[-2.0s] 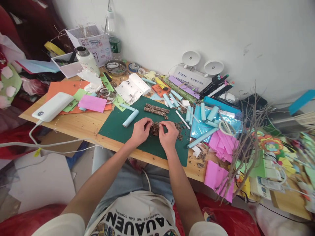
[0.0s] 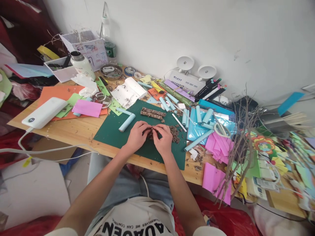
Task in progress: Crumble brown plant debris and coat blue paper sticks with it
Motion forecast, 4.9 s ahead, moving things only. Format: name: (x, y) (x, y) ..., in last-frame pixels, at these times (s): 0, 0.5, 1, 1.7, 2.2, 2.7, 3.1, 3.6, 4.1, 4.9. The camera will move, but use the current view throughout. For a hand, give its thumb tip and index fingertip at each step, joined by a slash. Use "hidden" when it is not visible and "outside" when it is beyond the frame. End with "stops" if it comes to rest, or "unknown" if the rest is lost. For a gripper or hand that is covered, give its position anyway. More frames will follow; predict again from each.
clump of brown plant debris: (151, 132) (150, 131) (152, 134) (147, 133) (143, 132) (152, 129) (147, 130) (144, 130) stops
thick light blue paper roll: (127, 123) (127, 123) (127, 123) (127, 123) (127, 123) (127, 123) (129, 123) (127, 117) (122, 111) (121, 115)
left hand: (148, 130)/(152, 128) (152, 139)/(153, 123) (155, 138)/(153, 123) (144, 136)/(144, 124) (137, 136)/(142, 127) (135, 130)/(136, 124) (124, 127)/(125, 122) (126, 120)/(129, 112) (123, 114)/(124, 107) (145, 122)/(148, 126)
right hand: (156, 131)/(152, 129) (152, 129)/(150, 123) (163, 122)/(164, 120) (152, 128)/(149, 124) (143, 137)/(145, 124) (149, 130)/(148, 126) (142, 134)/(145, 122) (143, 128)/(144, 129) (140, 129)/(143, 128) (138, 133)/(142, 132)

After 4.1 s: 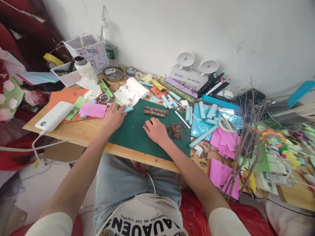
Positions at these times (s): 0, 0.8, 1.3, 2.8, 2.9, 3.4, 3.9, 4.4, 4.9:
clump of brown plant debris: (148, 129) (147, 130) (152, 132) hidden hidden (140, 127) (144, 128) hidden hidden
left hand: (127, 113)/(127, 106) (149, 120)/(151, 124) (151, 122)/(151, 124) (138, 115)/(147, 108) (136, 116)/(142, 106) (137, 116)/(141, 114) (146, 118)/(152, 114) (144, 117)/(150, 108) (143, 115)/(152, 107)
right hand: (144, 127)/(147, 126) (142, 130)/(146, 130) (149, 130)/(148, 130) (141, 121)/(145, 105) (138, 124)/(142, 106) (157, 128)/(157, 114) (155, 126)/(151, 124) (138, 118)/(141, 105) (140, 122)/(148, 101)

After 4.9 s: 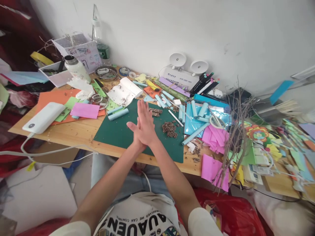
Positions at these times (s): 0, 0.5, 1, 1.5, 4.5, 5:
right hand: (132, 121)/(140, 101) (138, 119)/(143, 102) (142, 117)/(148, 100) (146, 117)/(149, 103) (134, 126)/(142, 105) (139, 131)/(146, 107)

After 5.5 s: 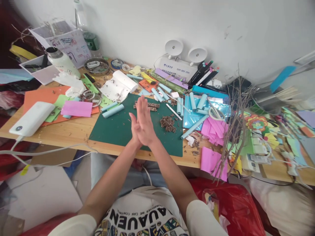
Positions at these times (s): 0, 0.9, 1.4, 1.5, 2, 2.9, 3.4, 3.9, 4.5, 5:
right hand: (137, 125)/(141, 98) (132, 124)/(137, 101) (132, 122)/(138, 97) (135, 120)/(139, 98) (130, 122)/(135, 99) (130, 119)/(134, 96) (127, 118)/(135, 94) (124, 118)/(134, 92) (125, 128)/(133, 98) (123, 127)/(135, 95)

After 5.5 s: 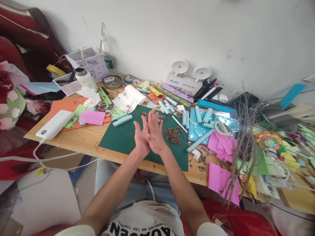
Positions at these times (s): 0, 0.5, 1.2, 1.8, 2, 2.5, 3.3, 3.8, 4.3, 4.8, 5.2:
clump of brown plant debris: hidden (149, 138) (151, 131) (150, 132) (149, 131) (150, 131) (148, 131) (149, 130) (145, 131) (143, 130) (142, 131)
left hand: (136, 120)/(149, 112) (139, 124)/(152, 119) (152, 134)/(151, 128) (147, 130)/(147, 131) (148, 130)/(147, 131) (149, 131)/(148, 127) (149, 132)/(147, 130) (150, 131)/(149, 128) (149, 129)/(145, 130) (150, 130)/(149, 129) (140, 130)/(142, 127)
right hand: (141, 135)/(148, 110) (175, 116)/(167, 103) (153, 131)/(153, 129) (154, 130)/(153, 129) (152, 131)/(151, 128) (152, 131)/(153, 128) (149, 134)/(148, 129) (152, 132)/(151, 128) (150, 131)/(149, 128) (151, 129)/(147, 129) (146, 134)/(144, 130)

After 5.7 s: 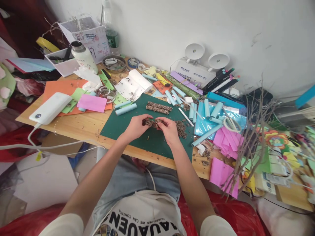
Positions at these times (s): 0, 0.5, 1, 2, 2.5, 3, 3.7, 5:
clump of brown plant debris: (153, 123) (153, 124) (152, 121) (152, 128) (150, 126) (153, 125) (128, 120) hidden
left hand: (149, 124)/(153, 120) (153, 120)/(153, 125) (150, 116)/(149, 121) (151, 131)/(151, 121) (148, 130)/(150, 120) (136, 120)/(140, 121) (122, 110)/(134, 105) (143, 108)/(146, 101)
right hand: (157, 122)/(155, 120) (156, 123)/(153, 123) (158, 120)/(157, 121) (161, 128)/(155, 127) (152, 127)/(152, 121) (151, 123)/(150, 123) (154, 128)/(153, 125) unknown

